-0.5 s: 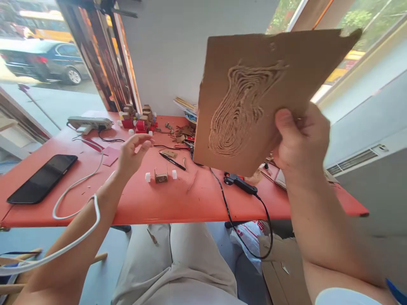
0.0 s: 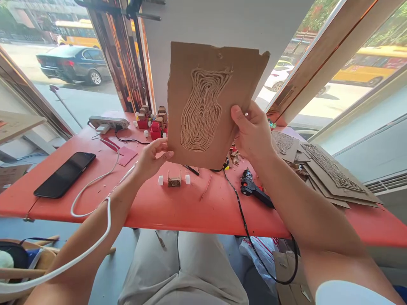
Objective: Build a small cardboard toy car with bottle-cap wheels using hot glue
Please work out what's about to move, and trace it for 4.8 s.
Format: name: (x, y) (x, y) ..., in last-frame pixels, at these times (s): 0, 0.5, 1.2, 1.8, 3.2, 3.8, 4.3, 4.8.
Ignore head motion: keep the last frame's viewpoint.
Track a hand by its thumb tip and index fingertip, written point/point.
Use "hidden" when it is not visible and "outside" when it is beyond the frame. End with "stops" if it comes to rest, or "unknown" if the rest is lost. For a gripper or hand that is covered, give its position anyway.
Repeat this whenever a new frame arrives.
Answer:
cardboard sheet with twine vase design: (209, 106) (198, 107) (180, 91) (137, 139) (134, 153) (159, 127) (165, 91) (146, 120)
left hand: (177, 152)/(173, 144) (171, 149)/(164, 145) (160, 142)/(154, 140) (112, 159)/(96, 157) (100, 166)/(96, 164) (126, 152)/(113, 154) (146, 155)/(134, 152) (137, 163)/(128, 154)
right hand: (227, 103)/(221, 104) (210, 132)/(206, 127) (194, 140)/(197, 133) (175, 127)/(166, 122) (166, 133)/(153, 133) (190, 93)/(187, 74) (169, 129)/(173, 131) (171, 145)/(171, 147)

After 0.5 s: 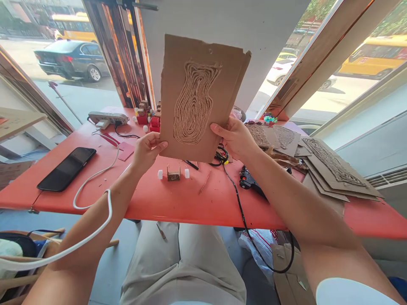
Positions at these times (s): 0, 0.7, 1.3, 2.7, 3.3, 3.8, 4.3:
cardboard sheet with twine vase design: (197, 100) (179, 83) (136, 133) (134, 147) (158, 121) (163, 84) (145, 114)
left hand: (171, 143)/(164, 140) (160, 137)/(153, 134) (112, 153)/(96, 151) (101, 160)/(97, 159) (126, 146)/(114, 149) (146, 149)/(134, 146) (137, 157)/(129, 149)
right hand: (209, 124)/(206, 120) (193, 133)/(197, 127) (174, 121)/(165, 116) (165, 128)/(152, 127) (189, 85)/(186, 65) (168, 123)/(172, 126) (170, 139)/(170, 141)

